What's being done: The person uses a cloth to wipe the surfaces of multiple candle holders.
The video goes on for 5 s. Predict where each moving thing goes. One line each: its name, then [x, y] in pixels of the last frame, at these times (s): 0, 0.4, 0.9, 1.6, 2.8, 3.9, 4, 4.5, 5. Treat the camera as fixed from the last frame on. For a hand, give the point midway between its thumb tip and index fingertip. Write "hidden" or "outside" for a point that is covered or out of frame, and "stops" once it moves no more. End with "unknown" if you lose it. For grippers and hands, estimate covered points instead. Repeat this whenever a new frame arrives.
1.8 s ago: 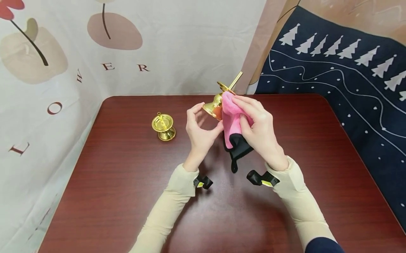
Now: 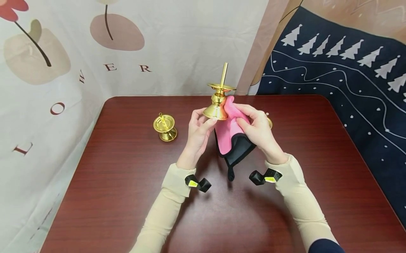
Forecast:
pink and black cloth: [231, 136] [236, 142] [232, 137] [233, 136] [237, 149] [242, 153] stops
gold candle holder: [219, 98] [216, 98] [222, 100] [222, 103] [206, 110] [201, 116] [202, 116] [201, 118] [200, 120]
left hand: [205, 115] [204, 114] [207, 115] [212, 115] [201, 113] [197, 120] [197, 120] [196, 122] [196, 124]
right hand: [230, 112] [233, 118] [229, 113] [231, 114] [234, 130] [240, 131] stops

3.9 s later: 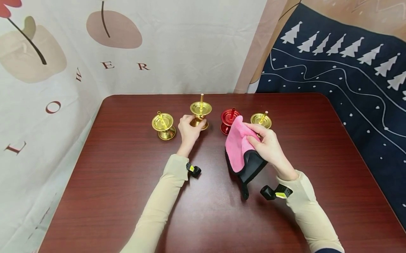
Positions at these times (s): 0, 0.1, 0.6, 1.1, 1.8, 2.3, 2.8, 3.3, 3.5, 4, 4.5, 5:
left hand: [196, 119] [196, 119] [195, 121] [195, 123] [194, 123] [193, 125] [183, 132] [160, 139] [155, 137] [157, 131] stops

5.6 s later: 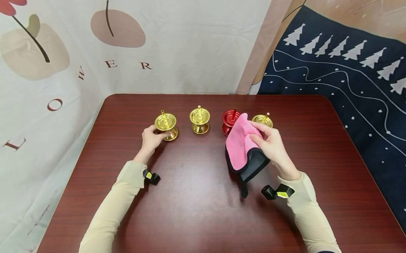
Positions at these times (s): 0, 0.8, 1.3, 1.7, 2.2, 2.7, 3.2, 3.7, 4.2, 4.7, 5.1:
pink and black cloth: [242, 148] [242, 136] [239, 133] [236, 133] [231, 132] [234, 127] [228, 121] [231, 123] [237, 117] [232, 119] [238, 116]
gold candle holder: [166, 126] [171, 124] [183, 124] [191, 123] [204, 124] [209, 121] [212, 118] stops
left hand: [161, 131] [168, 127] [177, 127] [184, 128] [198, 129] [203, 125] [207, 120] [209, 120] [207, 122] [205, 118] [203, 120]
right hand: [244, 128] [247, 117] [244, 113] [241, 112] [234, 112] [236, 109] [229, 112] [230, 111] [240, 106] [232, 109] [240, 107]

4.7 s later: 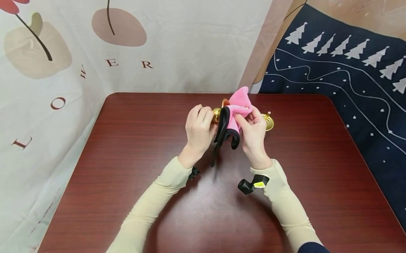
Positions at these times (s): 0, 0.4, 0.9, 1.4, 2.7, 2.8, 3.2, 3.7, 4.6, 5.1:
pink and black cloth: [233, 118] [240, 115] [232, 121] [245, 112] [243, 125] [245, 123] [239, 118] [242, 113] [244, 110] [236, 132]
right hand: [233, 108] [241, 106] [234, 111] [246, 105] [244, 107] [244, 106] [235, 107] [239, 101] [242, 102] [235, 113]

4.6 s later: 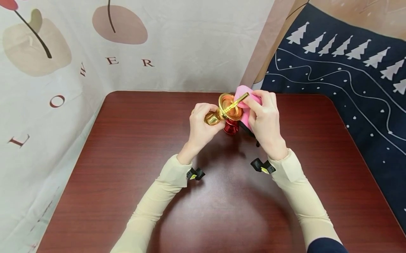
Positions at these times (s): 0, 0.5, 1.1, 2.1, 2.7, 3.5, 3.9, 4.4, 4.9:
pink and black cloth: [245, 110] [238, 132] [235, 132] [234, 129] [252, 118] [249, 115] [252, 114] [251, 121] [246, 121]
gold candle holder: [223, 112] [219, 111] [220, 113] [216, 111] [225, 117] [229, 121] [229, 121] [223, 116] [218, 104]
left hand: [215, 115] [211, 115] [211, 114] [210, 112] [218, 121] [221, 127] [222, 127] [217, 120] [213, 110]
right hand: [243, 101] [236, 113] [230, 108] [225, 113] [249, 100] [241, 107] [244, 103] [242, 108] [249, 99]

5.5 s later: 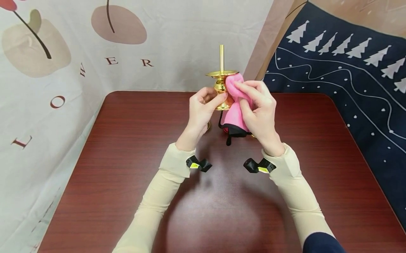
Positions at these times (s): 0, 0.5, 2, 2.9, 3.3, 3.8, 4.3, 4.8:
pink and black cloth: [235, 109] [236, 111] [232, 113] [235, 115] [238, 117] [234, 125] [235, 118] [237, 120]
gold candle holder: [221, 86] [220, 86] [227, 76] [229, 80] [227, 81] [222, 79] [231, 86] [226, 85]
left hand: [218, 95] [216, 94] [216, 92] [213, 95] [211, 95] [208, 93] [215, 99] [209, 97]
right hand: [234, 89] [238, 88] [237, 91] [234, 97] [244, 94] [234, 103] [240, 94] [240, 98]

